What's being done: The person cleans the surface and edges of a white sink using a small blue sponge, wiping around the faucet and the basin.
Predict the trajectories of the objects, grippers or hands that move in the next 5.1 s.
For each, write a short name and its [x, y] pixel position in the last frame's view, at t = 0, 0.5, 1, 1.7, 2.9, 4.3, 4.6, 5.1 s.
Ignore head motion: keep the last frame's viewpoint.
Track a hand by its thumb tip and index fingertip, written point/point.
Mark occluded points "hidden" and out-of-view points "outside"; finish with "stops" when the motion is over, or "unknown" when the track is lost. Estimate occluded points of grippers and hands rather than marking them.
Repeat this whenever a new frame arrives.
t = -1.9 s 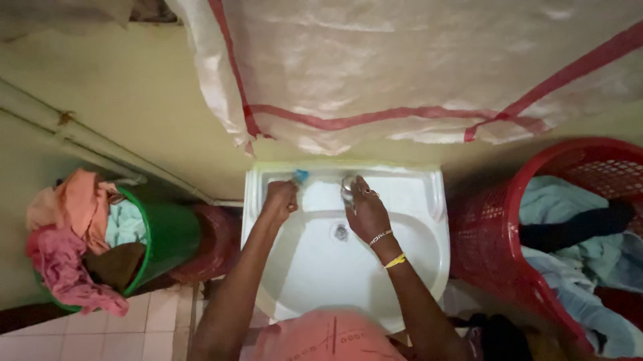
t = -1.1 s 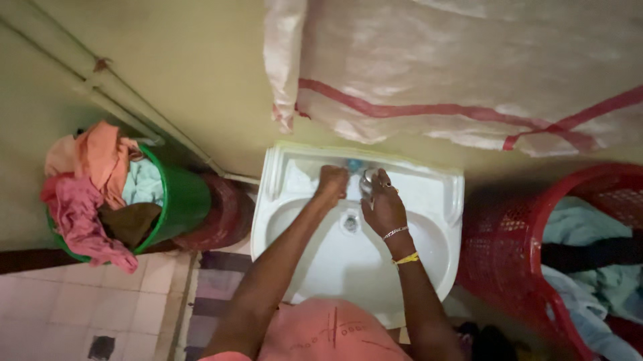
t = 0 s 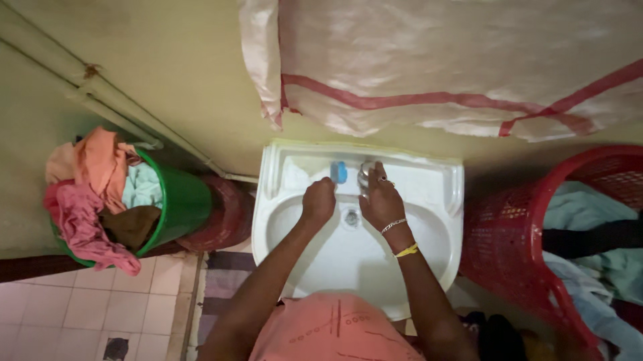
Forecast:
small scrub brush with blue head: [339, 173] [349, 183] [319, 175] [288, 191] [323, 183] [328, 168] [302, 157] [283, 187]
left hand: [331, 186]/[330, 191] [334, 194]/[335, 193] [309, 196]/[310, 198] [286, 211]/[286, 212] [312, 202]/[312, 201] [319, 188]/[320, 189] [301, 162]/[300, 170] [289, 187]/[291, 197]

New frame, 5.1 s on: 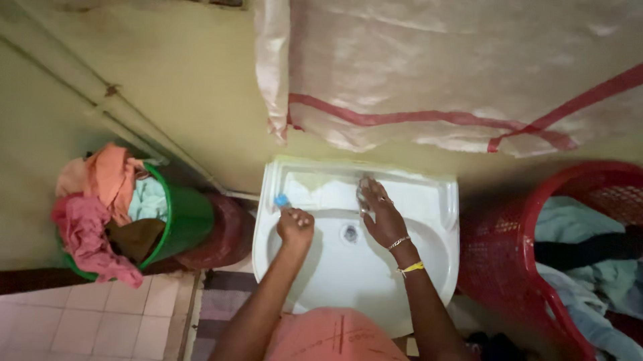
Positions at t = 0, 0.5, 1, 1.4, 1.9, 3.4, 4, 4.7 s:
small scrub brush with blue head: [282, 203] [331, 178] [350, 175] [351, 182] [343, 214] [393, 182] [413, 182] [430, 191]
left hand: [289, 202]/[290, 212] [333, 187]/[330, 195] [348, 184]/[336, 188] [346, 189]/[337, 193] [335, 220]/[335, 237] [356, 208]/[372, 186] [352, 216]/[364, 192] [348, 214]/[362, 190]
right hand: [364, 215]/[361, 184] [364, 214]/[362, 184] [363, 216]/[360, 189] [364, 217]/[362, 195] [343, 232]/[335, 239] [397, 188]/[396, 195] [407, 183]/[413, 190] [433, 194]/[429, 191]

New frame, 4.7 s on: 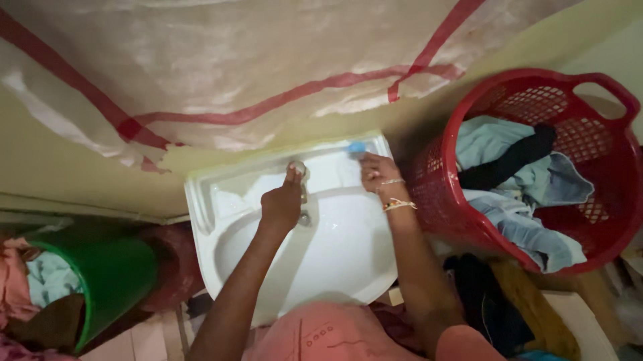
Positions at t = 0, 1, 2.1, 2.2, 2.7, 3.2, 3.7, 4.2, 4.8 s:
small scrub brush with blue head: [357, 149] [349, 180] [323, 186] [338, 170] [339, 191] [374, 190] [366, 190] [380, 193] [363, 203]
left hand: [290, 201]/[294, 172] [292, 200]/[292, 174] [307, 208]/[300, 174] [302, 208]/[296, 175] [305, 200]/[302, 172] stops
right hand: [361, 152]/[355, 150] [358, 186]/[351, 186] [345, 192]/[342, 190] [347, 186]/[345, 186] [356, 201]/[357, 196] [375, 186]/[381, 192] [365, 187]/[367, 194] [383, 206]/[382, 212] [361, 202]/[357, 209]

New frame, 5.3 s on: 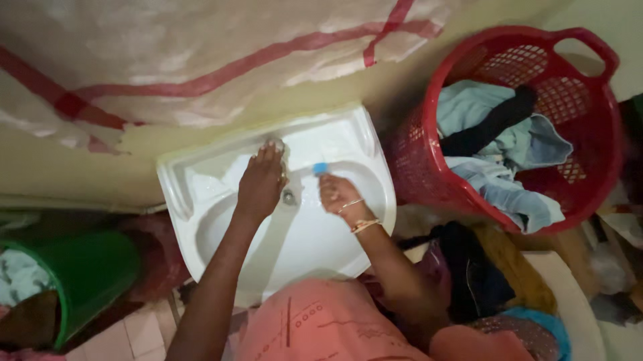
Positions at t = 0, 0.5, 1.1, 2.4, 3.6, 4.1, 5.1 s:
small scrub brush with blue head: [320, 169] [373, 195] [351, 175] [317, 179] [325, 176] [294, 178] [271, 191]
left hand: [284, 179]/[277, 146] [286, 181]/[279, 151] [287, 178]/[279, 148] [280, 157]/[272, 155] [272, 199]/[257, 182] [290, 210]/[293, 219] [286, 199]/[289, 197]
right hand: [317, 170]/[320, 175] [368, 192]/[375, 197] [352, 167]/[355, 172] [318, 187]/[311, 191] [317, 171]/[326, 176] [292, 177]/[295, 186] [292, 186]/[295, 178]

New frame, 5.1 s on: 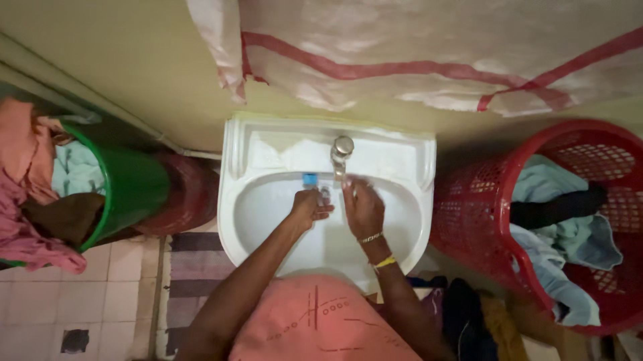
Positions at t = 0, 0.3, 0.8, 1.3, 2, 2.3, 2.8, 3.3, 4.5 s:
small scrub brush with blue head: [310, 182] [317, 180] [331, 175] [331, 177] [337, 179] [341, 180] [319, 181] [368, 182] [358, 180]
left hand: [322, 195]/[325, 194] [320, 191]/[317, 197] [328, 182]/[324, 190] [329, 183]/[326, 191] [337, 179]/[332, 188] [344, 182]/[338, 190] [323, 182]/[323, 185] [372, 186]/[367, 190] [357, 189]/[357, 191]
right hand: [346, 186]/[349, 179] [334, 175]/[339, 145] [348, 171]/[339, 144] [359, 171]/[337, 145] [353, 169]/[343, 145] [354, 172]/[346, 146] [356, 172]/[349, 144] [373, 167]/[348, 143] [362, 169]/[342, 149]

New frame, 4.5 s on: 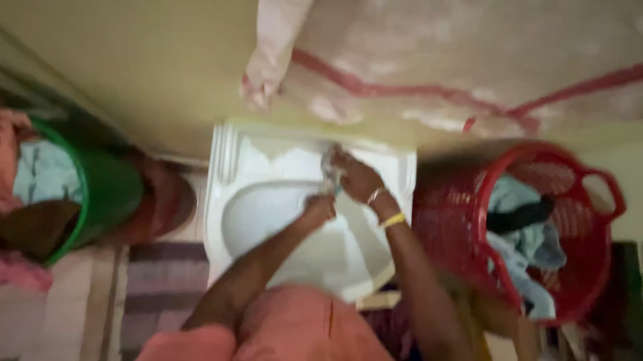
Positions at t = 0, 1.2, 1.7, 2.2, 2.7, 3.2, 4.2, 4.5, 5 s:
small scrub brush with blue head: [337, 190] [298, 181] [276, 177] [270, 185] [254, 185] [242, 192] [246, 193] [260, 190] [251, 188]
left hand: [335, 198]/[335, 200] [296, 185]/[296, 192] [277, 190]/[272, 199] [267, 191]/[269, 196] [257, 190]/[252, 198] [246, 193]/[247, 205] [250, 195]/[253, 203] [261, 196]/[260, 203] [256, 201]/[254, 207]
right hand: [346, 180]/[328, 159] [339, 169]/[328, 146] [338, 173]/[330, 155] [339, 175]/[330, 149] stops

